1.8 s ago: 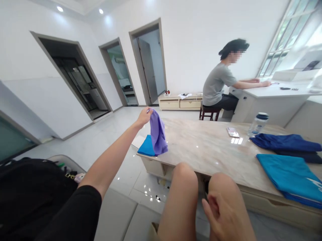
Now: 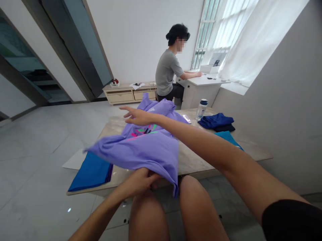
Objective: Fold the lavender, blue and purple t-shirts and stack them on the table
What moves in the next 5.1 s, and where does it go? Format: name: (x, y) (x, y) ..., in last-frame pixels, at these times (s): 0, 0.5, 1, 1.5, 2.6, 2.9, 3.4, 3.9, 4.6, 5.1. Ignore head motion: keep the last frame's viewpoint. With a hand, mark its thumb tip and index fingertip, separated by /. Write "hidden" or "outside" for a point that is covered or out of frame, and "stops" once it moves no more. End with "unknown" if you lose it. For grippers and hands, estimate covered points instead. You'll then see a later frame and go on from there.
lavender t-shirt: (146, 137) (155, 150) (159, 153) (163, 157) (161, 163) (162, 162) (160, 159) (160, 160) (162, 161) (163, 160)
left hand: (165, 174)/(162, 176) (144, 161)/(142, 154) (144, 175)/(140, 169) (142, 164)/(140, 155) (123, 169)/(119, 169) (139, 163)/(138, 157) (144, 147)/(143, 140) (143, 155)/(141, 148) (145, 158)/(143, 149) (145, 156)/(144, 148)
right hand: (126, 121)/(120, 111) (170, 151)/(170, 143) (179, 163)/(176, 159) (182, 158)/(181, 149) (190, 159)/(187, 156) (199, 147)/(200, 144) (194, 135)/(197, 138) (196, 147)/(197, 147) (197, 135)/(198, 138) (202, 140)/(205, 143)

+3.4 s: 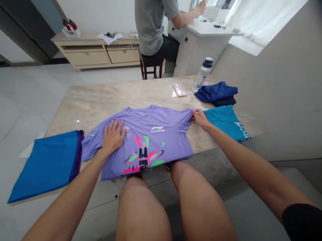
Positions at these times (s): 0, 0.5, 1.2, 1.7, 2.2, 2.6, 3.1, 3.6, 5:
lavender t-shirt: (146, 142) (146, 144) (149, 145) (150, 144) (146, 145) (146, 144) (149, 138) (156, 141) (154, 144)
left hand: (125, 129)/(122, 120) (123, 140)/(120, 130) (126, 143)/(123, 133) (126, 142)/(124, 131) (126, 142)/(124, 131) (127, 141)/(124, 131) (132, 128)/(129, 118) (104, 138)/(97, 137) (143, 144)/(142, 132)
right hand: (189, 111)/(191, 114) (190, 126)/(192, 126) (193, 112)/(194, 114) (198, 118)/(200, 121) (177, 113)/(178, 115) (165, 137)/(162, 129) (166, 125)/(164, 117) (178, 133)/(175, 124) (166, 137)/(163, 128)

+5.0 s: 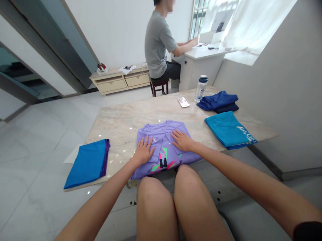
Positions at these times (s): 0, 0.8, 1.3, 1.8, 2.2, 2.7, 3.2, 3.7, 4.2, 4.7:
lavender t-shirt: (163, 150) (164, 155) (159, 142) (152, 132) (152, 137) stops
left hand: (153, 149)/(152, 140) (145, 145)/(141, 141) (134, 114)/(132, 113) (126, 119)/(124, 118) (128, 154)/(133, 149) (127, 156)/(129, 158) (176, 147)/(174, 144) (183, 145)/(180, 142) (176, 143)/(177, 142) (179, 149)/(177, 144)
right hand: (173, 144)/(170, 136) (183, 136)/(182, 134) (169, 102)/(171, 102) (173, 108)/(173, 109) (177, 149)/(173, 144) (176, 146)/(175, 148) (180, 127)/(177, 127) (193, 130)/(191, 131) (192, 132)/(191, 133) (188, 151)/(184, 147)

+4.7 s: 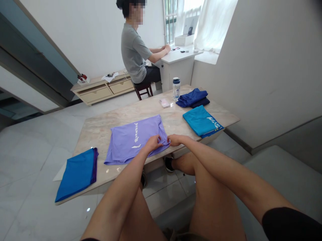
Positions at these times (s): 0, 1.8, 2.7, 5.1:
lavender t-shirt: (136, 140) (140, 142) (137, 144) (139, 151)
left hand: (163, 145)/(161, 141) (115, 152)/(113, 155) (171, 147)/(167, 146) (122, 156)/(123, 154)
right hand: (170, 145)/(167, 143) (166, 140)/(168, 140) (173, 134)/(175, 134) unknown

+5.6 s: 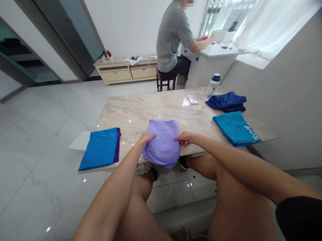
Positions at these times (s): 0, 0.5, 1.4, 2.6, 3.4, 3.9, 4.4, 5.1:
lavender t-shirt: (163, 142) (162, 124) (173, 141) (173, 142) (170, 140) (169, 139) (168, 140) (319, 153)
left hand: (157, 135)/(154, 136) (153, 118)/(149, 121) (154, 143)/(149, 145) (164, 136)/(164, 136) (159, 130)/(158, 131) (166, 137)/(166, 130) (146, 119)/(144, 115) (168, 124)/(166, 123)
right hand: (173, 140)/(177, 140) (179, 115)/(180, 119) (191, 141)/(198, 140) (185, 136)/(186, 135) (174, 131)/(173, 130) (175, 134)/(175, 127) (175, 135)/(179, 133) outside

